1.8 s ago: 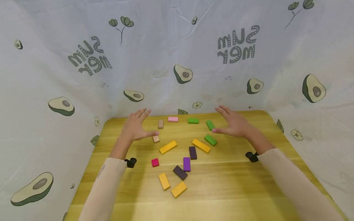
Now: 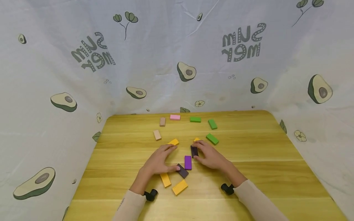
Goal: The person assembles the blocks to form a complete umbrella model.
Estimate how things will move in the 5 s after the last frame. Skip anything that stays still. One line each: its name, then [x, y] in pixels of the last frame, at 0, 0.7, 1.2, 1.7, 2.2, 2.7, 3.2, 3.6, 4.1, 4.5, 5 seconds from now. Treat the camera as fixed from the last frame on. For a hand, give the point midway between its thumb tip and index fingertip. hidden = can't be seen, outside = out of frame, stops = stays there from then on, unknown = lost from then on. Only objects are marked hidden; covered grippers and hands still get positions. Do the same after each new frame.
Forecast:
dark brown block: [194, 151] [192, 149] [188, 147] [187, 146] stops
left hand: [185, 158] [187, 163] [187, 164] [188, 161] [193, 163] [196, 162] [196, 163] [197, 162] [194, 158] stops
right hand: [199, 152] [197, 150] [194, 148] stops

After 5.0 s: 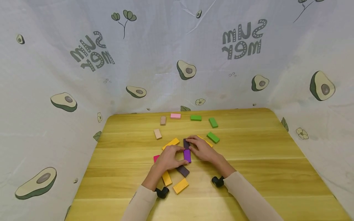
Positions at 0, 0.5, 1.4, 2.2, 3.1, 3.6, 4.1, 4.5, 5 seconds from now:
right hand: [194, 144] [193, 144] [194, 144] [194, 145] [195, 164] [190, 171] [190, 175] [191, 179] [187, 176]

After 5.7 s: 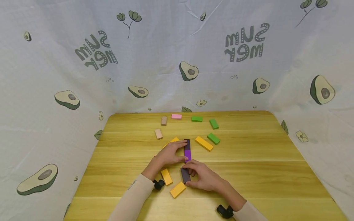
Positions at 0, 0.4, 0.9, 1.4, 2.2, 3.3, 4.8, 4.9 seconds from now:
right hand: [190, 177] [194, 175] [195, 173] [194, 172] [194, 172] [196, 169] [208, 143] [208, 143]

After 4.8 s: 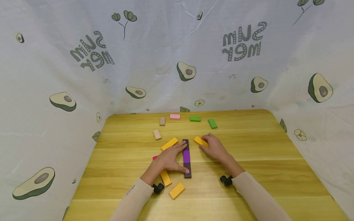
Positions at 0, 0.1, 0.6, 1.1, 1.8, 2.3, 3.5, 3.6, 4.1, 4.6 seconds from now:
long yellow block: [201, 142] [201, 142] [200, 137] [193, 135] stops
right hand: [207, 143] [207, 143] [205, 138] [199, 136] [197, 137] [197, 137] [195, 143] [195, 145] [193, 153] [193, 154]

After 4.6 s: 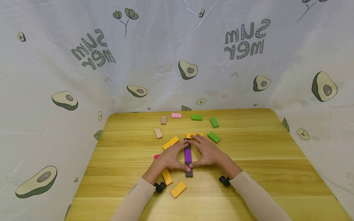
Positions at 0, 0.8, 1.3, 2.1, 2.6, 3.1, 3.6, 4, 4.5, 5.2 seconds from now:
long yellow block: [171, 142] [171, 142] [171, 142] [172, 141] [175, 136] [178, 135] stops

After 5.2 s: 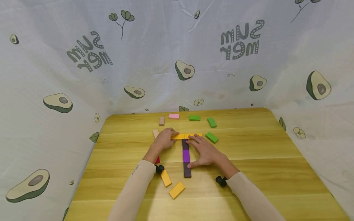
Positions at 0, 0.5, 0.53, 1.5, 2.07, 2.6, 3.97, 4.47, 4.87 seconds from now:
left hand: [184, 137] [185, 137] [185, 137] [194, 153] unknown
right hand: [193, 155] [193, 154] [193, 154] [193, 154] [194, 154] [197, 147] [218, 139] [216, 139] [215, 135]

